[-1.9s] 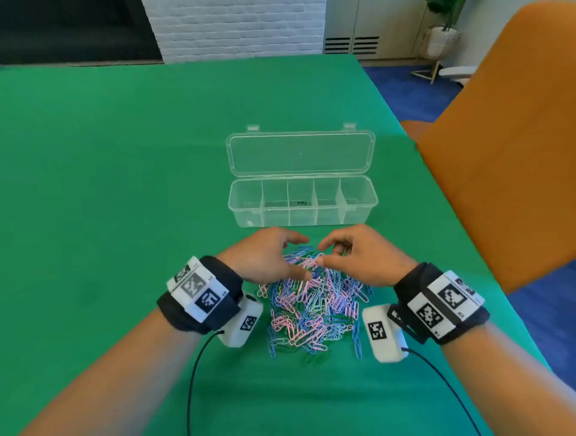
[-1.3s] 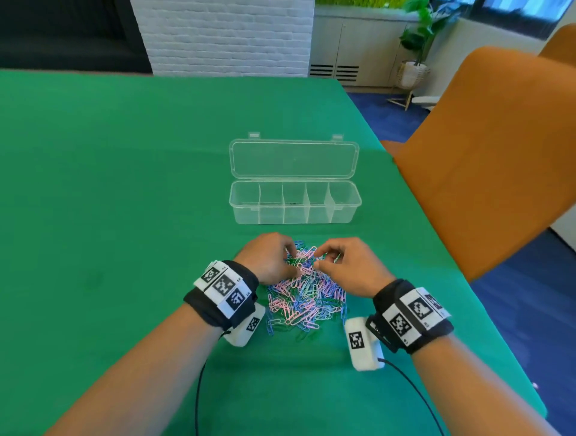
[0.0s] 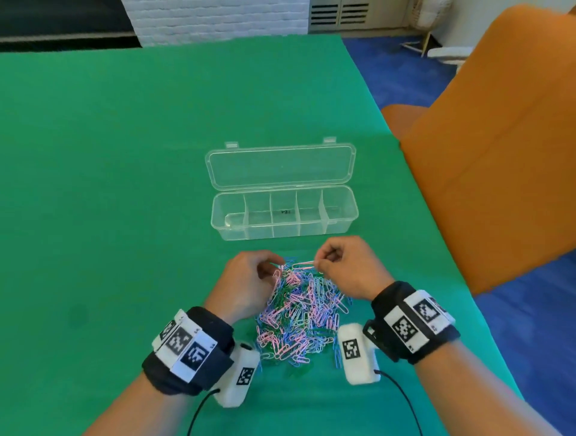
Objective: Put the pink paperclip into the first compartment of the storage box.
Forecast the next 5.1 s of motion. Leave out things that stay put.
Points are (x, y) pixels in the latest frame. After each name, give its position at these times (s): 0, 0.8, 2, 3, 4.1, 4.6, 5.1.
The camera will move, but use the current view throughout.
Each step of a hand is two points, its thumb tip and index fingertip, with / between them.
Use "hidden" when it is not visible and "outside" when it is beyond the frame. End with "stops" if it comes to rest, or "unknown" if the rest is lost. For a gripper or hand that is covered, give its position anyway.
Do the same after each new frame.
pink paperclip: (305, 264) (312, 292) (330, 182) hidden hidden hidden hidden
bunch of pink paperclips: hidden (280, 294) (297, 243) hidden hidden hidden hidden
left hand: (269, 278)/(286, 265) (275, 286)/(277, 286) (289, 232)/(299, 230) (299, 316)/(295, 324) (265, 328)/(266, 330) (270, 352)/(262, 346) (269, 345)/(260, 344)
right hand: (317, 263)/(317, 267) (323, 287)/(321, 291) (349, 181)/(351, 184) (314, 374)/(325, 367) (268, 346)/(280, 344) (288, 339)/(285, 347) (287, 337)/(277, 340)

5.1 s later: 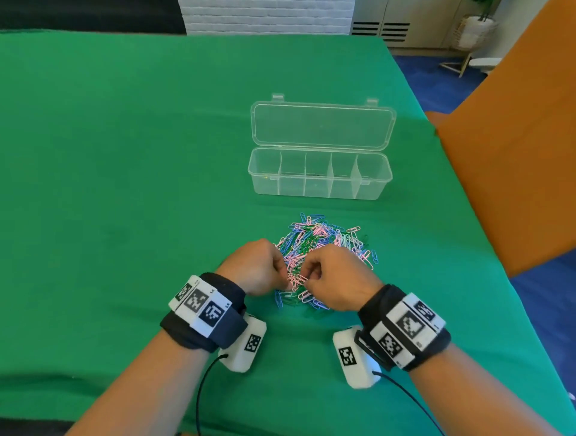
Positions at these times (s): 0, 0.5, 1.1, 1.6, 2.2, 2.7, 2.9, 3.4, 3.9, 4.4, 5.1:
bunch of pink paperclips: hidden hidden (284, 263) (288, 274) (293, 288) hidden hidden hidden hidden hidden hidden
left hand: (292, 287)/(283, 284) (293, 282)/(286, 284) (300, 245)/(308, 251) (316, 264)/(308, 266) (309, 268)/(313, 273) (302, 256)/(289, 276) (283, 276)/(282, 279) (306, 286)/(278, 292) (292, 290)/(278, 294) (297, 281)/(283, 284) (312, 291)/(297, 290)
right hand: (311, 279)/(301, 281) (302, 279)/(303, 289) (312, 262)/(313, 266) (316, 282)/(319, 284) (314, 291)/(319, 293) (322, 280)/(321, 287) (305, 281)/(302, 287) (299, 287)/(315, 292) (317, 284)/(315, 291) (315, 284)/(315, 292) (327, 284)/(327, 289)

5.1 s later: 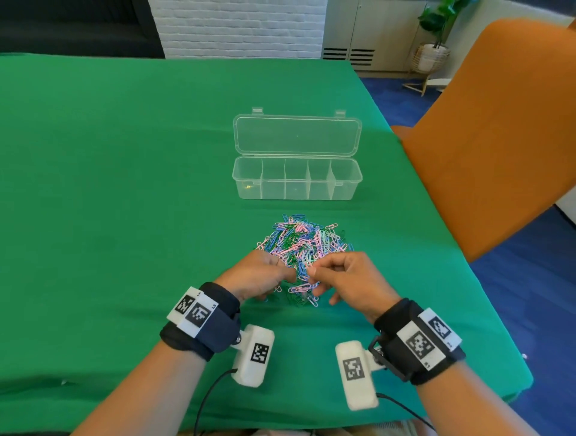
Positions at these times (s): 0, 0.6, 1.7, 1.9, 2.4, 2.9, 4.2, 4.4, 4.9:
bunch of pink paperclips: hidden hidden (273, 271) (276, 270) hidden hidden (260, 261) (255, 259) hidden
left hand: (296, 280)/(282, 278) (306, 292)/(299, 293) (279, 264)/(276, 260) (282, 263)/(292, 254) (291, 250)/(284, 264) (304, 287)/(299, 286) (268, 245)/(262, 249) (260, 246)/(256, 250) (274, 243)/(271, 253)
right hand: (309, 271)/(310, 275) (311, 282)/(312, 287) (317, 267)/(323, 276) (306, 277)/(303, 275) (312, 281)/(314, 286) (312, 280)/(314, 282) (313, 272)/(319, 276) (306, 256)/(312, 262) (290, 251)/(285, 250)

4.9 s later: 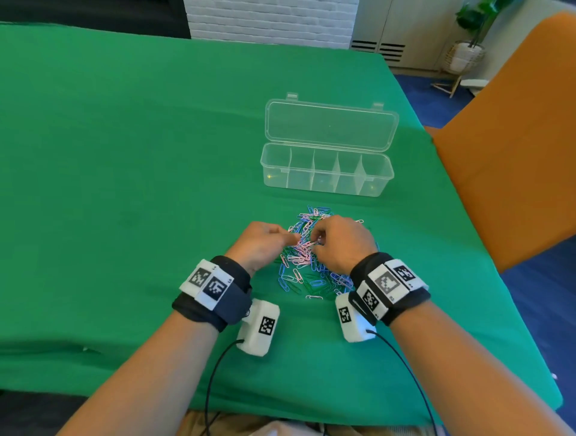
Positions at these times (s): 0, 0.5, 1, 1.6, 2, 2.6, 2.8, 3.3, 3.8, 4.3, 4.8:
bunch of pink paperclips: hidden hidden hidden hidden hidden hidden hidden hidden (293, 255) (295, 254) (267, 246)
left hand: (300, 234)/(296, 243) (296, 254)/(299, 248) (279, 237)/(276, 243) (293, 256)/(297, 254) (291, 263)/(291, 254) (296, 242)/(291, 251) (293, 242)/(284, 252) (294, 234)/(290, 240) (302, 232)/(309, 239) (296, 230)/(312, 238) (284, 213)/(276, 226)
right hand: (315, 243)/(310, 242) (329, 254)/(316, 244) (302, 244)/(300, 244) (311, 249)/(309, 254) (303, 266)/(307, 259) (316, 249)/(315, 257) (314, 247)/(313, 255) (309, 252)/(312, 260) (306, 234)/(309, 240) (317, 221)/(317, 229) (319, 239)/(320, 243)

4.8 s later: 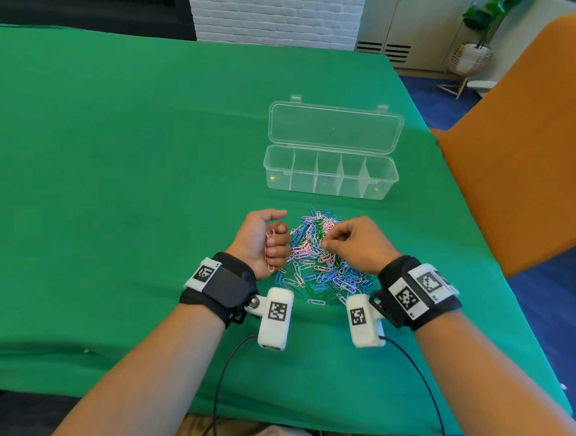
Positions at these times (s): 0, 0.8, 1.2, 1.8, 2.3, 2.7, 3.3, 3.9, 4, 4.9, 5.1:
left hand: (286, 216)/(278, 230) (314, 261)/(317, 258) (314, 262)/(315, 258) (304, 258)/(308, 258) (302, 263)/(302, 258) (301, 247)/(304, 250) (294, 222)/(286, 230) (298, 257)/(301, 255) (292, 268)/(298, 262) (296, 278)/(296, 273) (292, 279)/(292, 271)
right hand: (322, 242)/(323, 246) (335, 262)/(327, 255) (331, 257)/(327, 260) (331, 256)/(330, 263) (321, 259)/(317, 258) (324, 253)/(324, 260) (297, 224)/(300, 228) (308, 254)/(307, 253) (311, 258)/(308, 256) (314, 258)/(314, 262) (316, 261)/(310, 263)

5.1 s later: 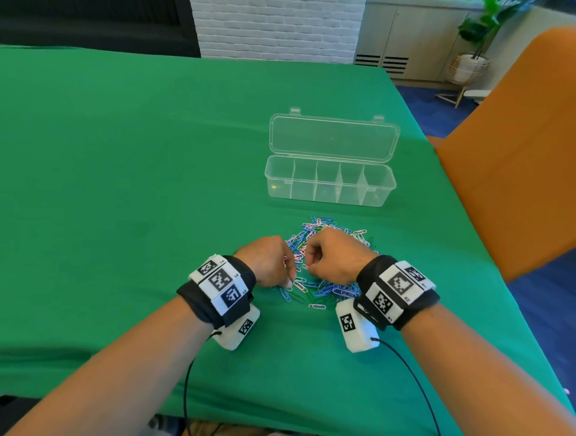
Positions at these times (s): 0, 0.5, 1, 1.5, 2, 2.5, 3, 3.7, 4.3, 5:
bunch of pink paperclips: hidden hidden (263, 244) (262, 246) (261, 247) (260, 248) (263, 250) (268, 254) (248, 242) (281, 233)
left hand: (293, 285)/(293, 277) (292, 275)/(294, 271) (271, 230)/(270, 239) (275, 232)/(269, 249) (271, 270)/(274, 267) (278, 262)/(273, 267) (277, 239)/(271, 245) (278, 241)/(284, 242) (255, 220)/(248, 234) (289, 212)/(290, 215)
right hand: (316, 267)/(311, 269) (301, 283)/(302, 281) (296, 259)/(298, 258) (283, 266)/(278, 264) (282, 274)/(274, 269) (297, 276)/(296, 276) (301, 274)/(297, 274) (270, 235)/(270, 237) (287, 267)/(290, 272) (278, 195)/(281, 201)

